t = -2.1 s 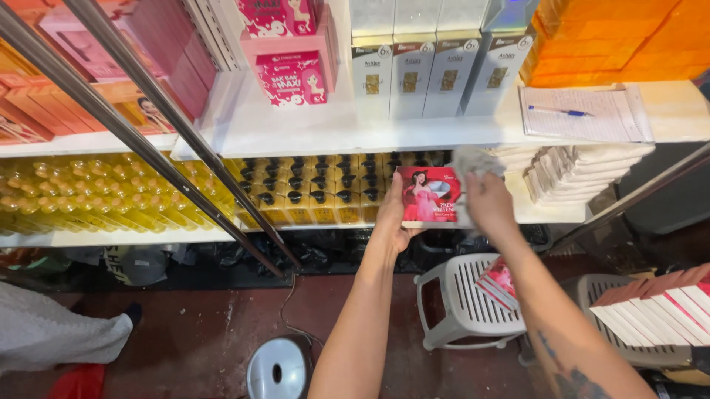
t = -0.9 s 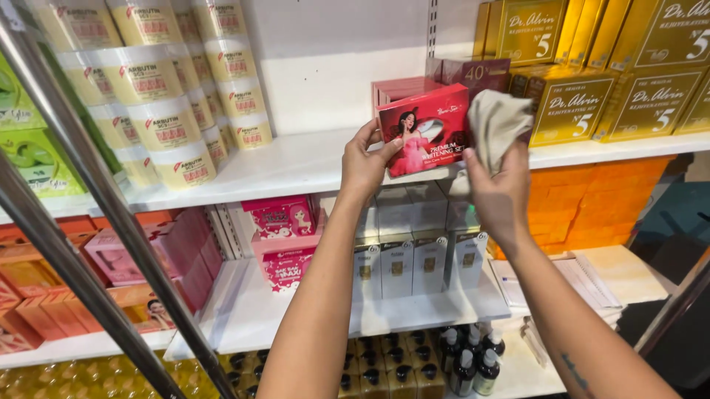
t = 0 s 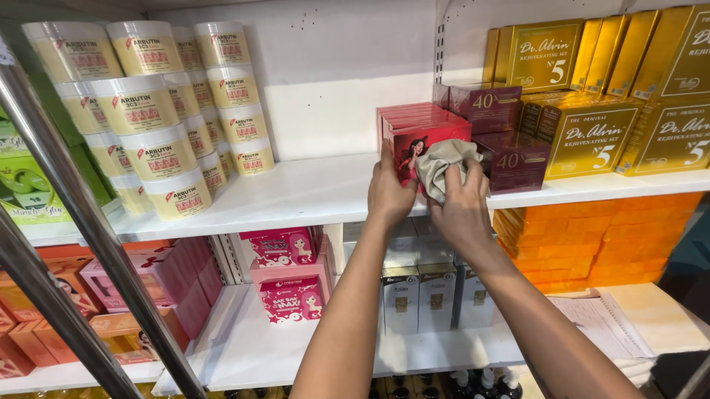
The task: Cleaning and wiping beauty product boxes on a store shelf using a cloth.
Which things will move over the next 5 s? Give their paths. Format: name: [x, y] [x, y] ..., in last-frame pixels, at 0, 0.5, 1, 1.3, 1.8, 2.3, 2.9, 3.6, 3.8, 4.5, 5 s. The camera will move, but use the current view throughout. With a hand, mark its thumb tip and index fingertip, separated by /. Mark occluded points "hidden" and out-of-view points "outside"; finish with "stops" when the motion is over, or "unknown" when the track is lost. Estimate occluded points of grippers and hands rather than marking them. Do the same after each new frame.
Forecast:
grey cleaning cloth: [446, 163] [438, 163] [440, 161] [441, 167] [564, 336] outside outside outside outside outside outside
left hand: [413, 181]/[381, 139] [407, 182]/[376, 149] [410, 178]/[381, 138] [413, 184]/[373, 143] [493, 335]/[490, 300] outside outside outside outside outside outside
right hand: [430, 197]/[449, 165] [426, 195]/[445, 163] [427, 199]/[448, 161] [441, 202]/[444, 173] [570, 378]/[579, 339] outside outside outside outside outside outside

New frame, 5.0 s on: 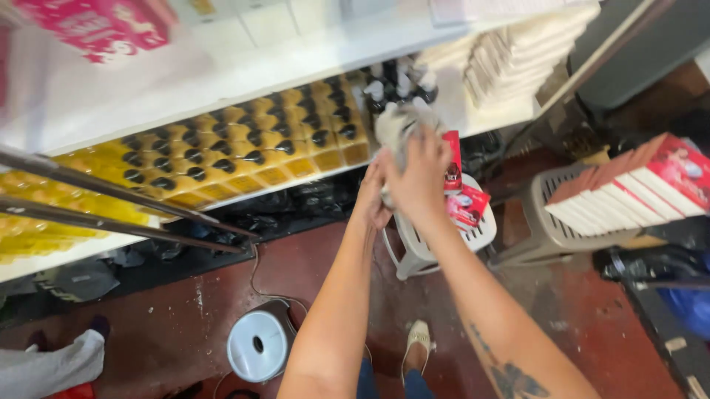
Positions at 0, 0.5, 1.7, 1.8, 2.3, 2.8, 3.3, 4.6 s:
grey cleaning cloth: [399, 127] [374, 131] [347, 172] [344, 175] [214, 84] [349, 58] [270, 45] outside
red whitening set box: [449, 161] [314, 167] [293, 130] [277, 131] [251, 140] [267, 119] [249, 95] outside
left hand: [384, 160]/[389, 149] [271, 166]/[289, 158] [254, 133]/[275, 134] [241, 133]/[262, 137] [232, 113]/[257, 109] [214, 117]/[243, 110] [222, 77]/[243, 78] outside
right hand: [390, 149]/[417, 126] [375, 140]/[378, 134] [338, 119]/[303, 124] [344, 129]/[310, 136] [228, 115]/[238, 87] [361, 70]/[368, 67] [293, 73]/[290, 52] outside

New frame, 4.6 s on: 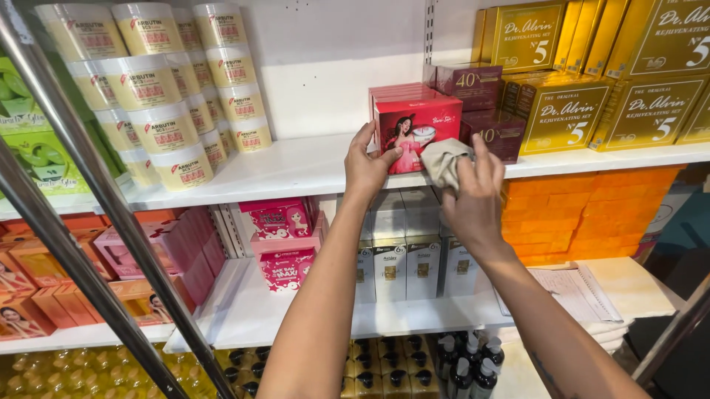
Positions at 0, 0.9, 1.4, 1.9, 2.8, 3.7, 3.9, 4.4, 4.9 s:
grey cleaning cloth: [445, 161] [423, 154] [421, 158] [420, 160] [478, 242] outside outside outside outside
left hand: [400, 149]/[374, 120] [404, 157]/[365, 127] [403, 169]/[362, 123] [405, 174]/[382, 116] [442, 239]/[425, 208] outside outside outside outside
right hand: [453, 187]/[457, 168] [428, 180]/[430, 140] [428, 183]/[428, 143] [432, 183]/[426, 149] [495, 272]/[486, 237] outside outside outside outside

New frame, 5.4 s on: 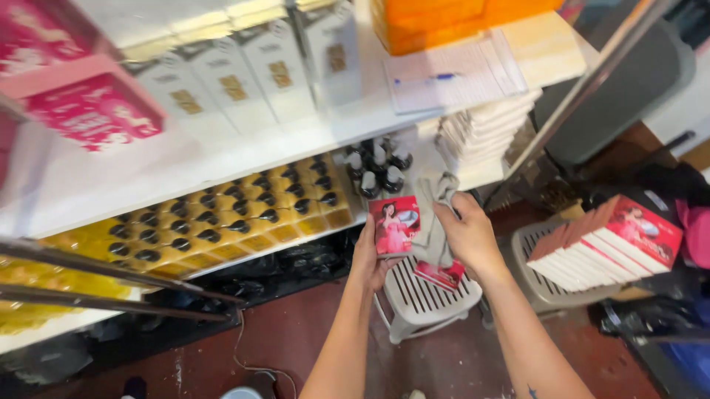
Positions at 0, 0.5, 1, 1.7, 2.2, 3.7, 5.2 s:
grey cleaning cloth: [434, 219] [266, 215] [290, 164] [311, 171] [255, 189] [302, 208] outside
red whitening set box: [397, 225] [328, 217] [244, 236] [258, 226] [231, 238] [198, 202] outside
left hand: [371, 216]/[391, 216] [262, 232]/[289, 217] [201, 233]/[233, 220] [214, 219]/[252, 212] [200, 228]/[234, 218] [154, 194]/[188, 189] outside
right hand: [437, 208]/[449, 216] [243, 254]/[259, 228] [290, 174]/[300, 165] [310, 178]/[323, 168] [257, 197]/[273, 179] [288, 173]/[287, 176] outside

